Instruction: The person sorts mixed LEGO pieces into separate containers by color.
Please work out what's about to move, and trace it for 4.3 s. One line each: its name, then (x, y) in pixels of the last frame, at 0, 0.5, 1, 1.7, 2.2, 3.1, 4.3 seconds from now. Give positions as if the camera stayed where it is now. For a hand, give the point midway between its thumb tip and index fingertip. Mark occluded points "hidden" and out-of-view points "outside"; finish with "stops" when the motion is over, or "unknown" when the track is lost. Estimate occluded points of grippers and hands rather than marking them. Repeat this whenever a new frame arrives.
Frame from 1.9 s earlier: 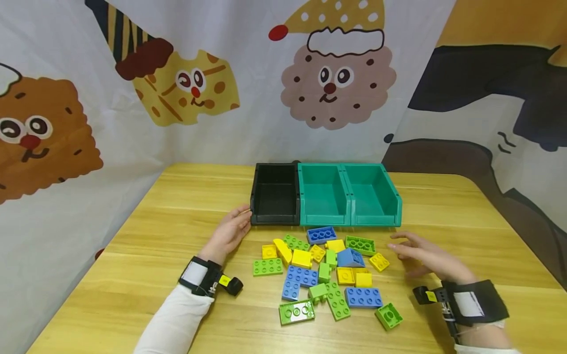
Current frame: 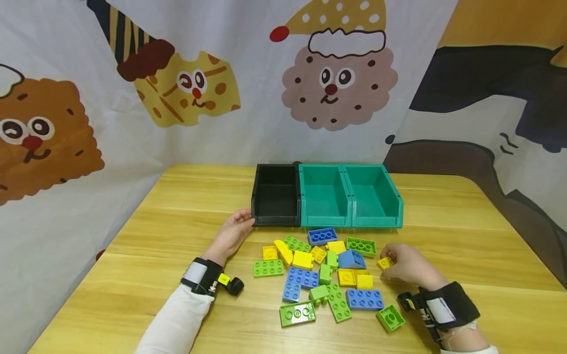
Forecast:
flat yellow square brick: (384, 264) (389, 258) (399, 219) (373, 200) (361, 207) (360, 209) (363, 213)
right hand: (387, 271) (391, 264) (399, 220) (375, 202) (364, 208) (364, 209) (375, 237)

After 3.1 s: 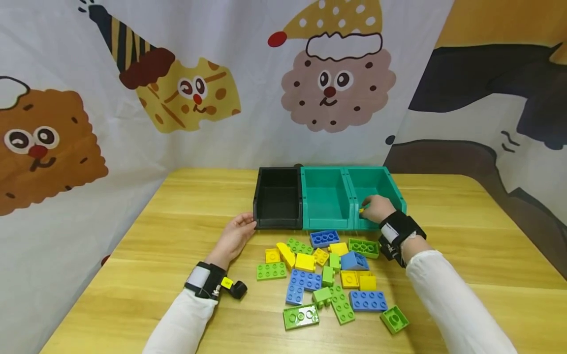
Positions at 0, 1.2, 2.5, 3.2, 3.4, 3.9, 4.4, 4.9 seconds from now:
green 2x4 brick: (364, 248) (364, 248) (364, 248) (362, 241) (361, 240) (361, 240) (364, 223) (351, 204)
right hand: (366, 210) (377, 238) (371, 251) (373, 247) (373, 245) (373, 244) (376, 227) (361, 201)

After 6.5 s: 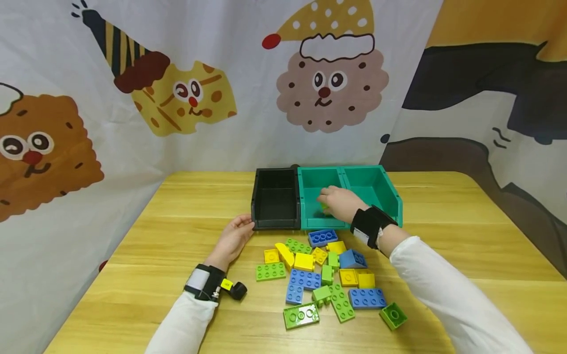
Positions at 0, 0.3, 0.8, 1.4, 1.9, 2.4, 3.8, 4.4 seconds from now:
right hand: (324, 209) (319, 212) (318, 218) (325, 217) (348, 236) (356, 242) (350, 261) (350, 261)

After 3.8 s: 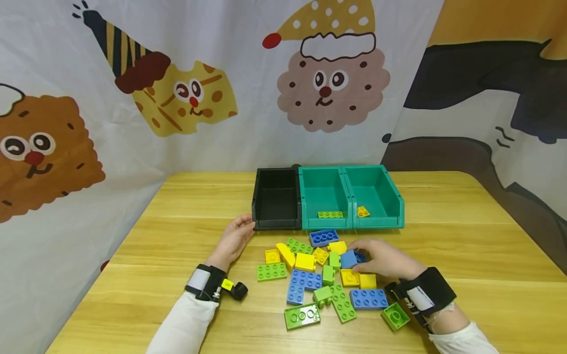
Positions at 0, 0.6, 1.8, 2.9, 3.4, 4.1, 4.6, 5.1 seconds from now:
blue sloped brick: (353, 259) (353, 258) (348, 247) (280, 202) (275, 209) (273, 212) stops
right hand: (352, 262) (351, 262) (348, 248) (284, 200) (277, 208) (276, 213) (272, 223) (274, 222)

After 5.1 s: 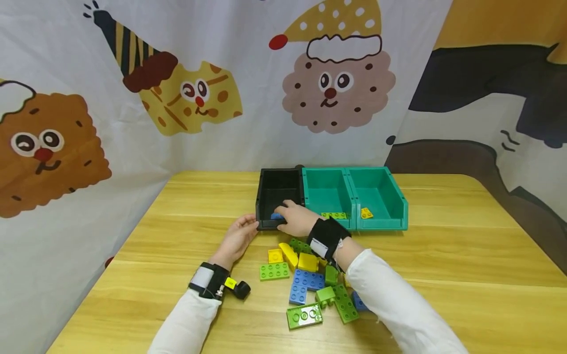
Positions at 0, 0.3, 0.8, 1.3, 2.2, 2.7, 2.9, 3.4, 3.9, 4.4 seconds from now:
right hand: (278, 222) (285, 214) (295, 209) (302, 234) (338, 249) (347, 268) (346, 274) (354, 280) (366, 286) (363, 278)

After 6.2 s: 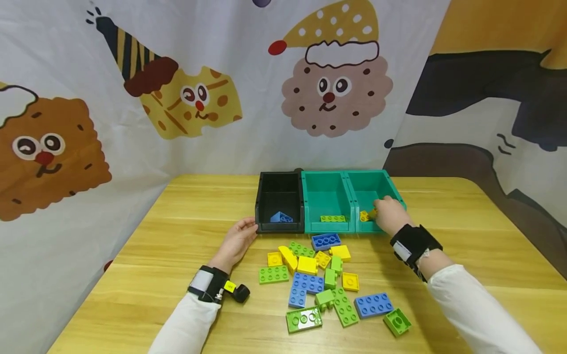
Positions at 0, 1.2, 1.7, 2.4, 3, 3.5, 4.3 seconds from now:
right hand: (380, 210) (376, 211) (378, 218) (375, 246) (364, 287) (362, 301) (367, 309)

